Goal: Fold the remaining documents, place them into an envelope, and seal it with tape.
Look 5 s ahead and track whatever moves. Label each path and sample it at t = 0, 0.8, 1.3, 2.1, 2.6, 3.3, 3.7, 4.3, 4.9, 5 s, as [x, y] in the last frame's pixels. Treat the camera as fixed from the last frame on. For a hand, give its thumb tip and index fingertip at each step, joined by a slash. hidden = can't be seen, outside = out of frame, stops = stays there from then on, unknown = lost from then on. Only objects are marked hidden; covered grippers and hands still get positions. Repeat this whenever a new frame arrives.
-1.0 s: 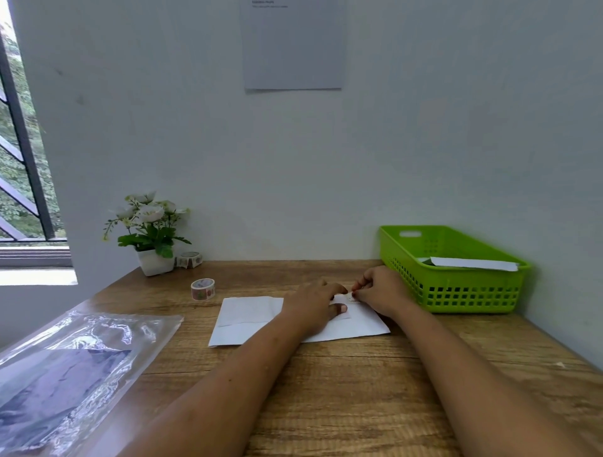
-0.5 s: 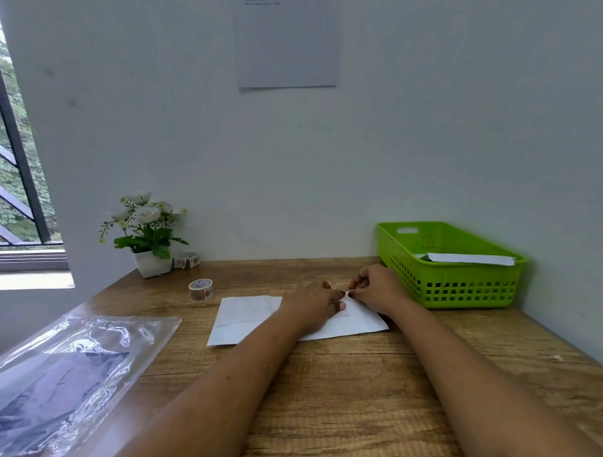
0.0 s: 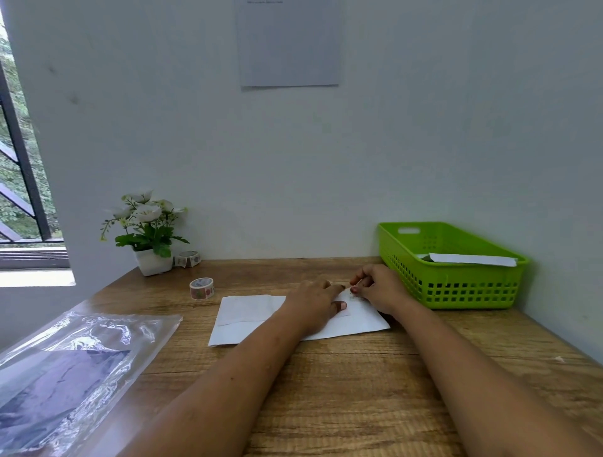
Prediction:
left hand: [343, 302]/[341, 282] [343, 301]/[342, 291] [344, 301]/[342, 292] [342, 300]/[338, 292] [341, 300]/[344, 292] [340, 299]/[341, 292] [339, 299]/[341, 291] [339, 298]/[342, 289] [314, 292]/[306, 289] [285, 293]/[269, 288]
right hand: [351, 291]/[351, 286] [349, 291]/[348, 283] [353, 289]/[343, 288] [376, 291]/[361, 289] [373, 300]/[348, 296] [369, 295]/[342, 297] [369, 297]/[349, 300] [360, 299]/[354, 297] [379, 297]/[369, 293] [380, 297]/[374, 293]

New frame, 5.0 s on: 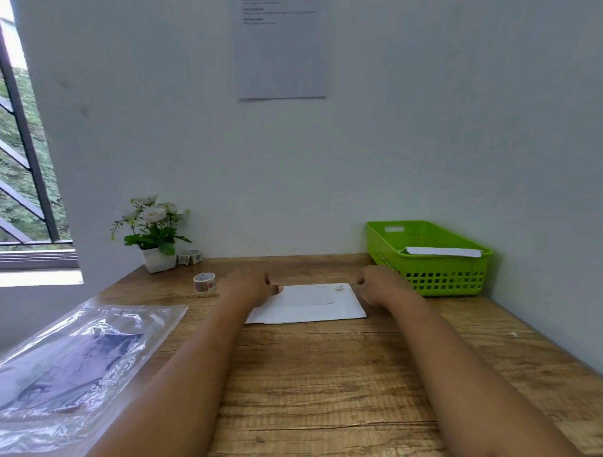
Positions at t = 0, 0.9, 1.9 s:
white envelope: [290, 303] [276, 256] [460, 235]
small piece of patterned tape: [339, 288] [316, 232] hidden
left hand: [280, 285]/[265, 281] [231, 259]/[242, 247] [421, 239]/[428, 232]
right hand: [364, 287]/[360, 284] [334, 256]/[343, 254] [466, 236]/[463, 232]

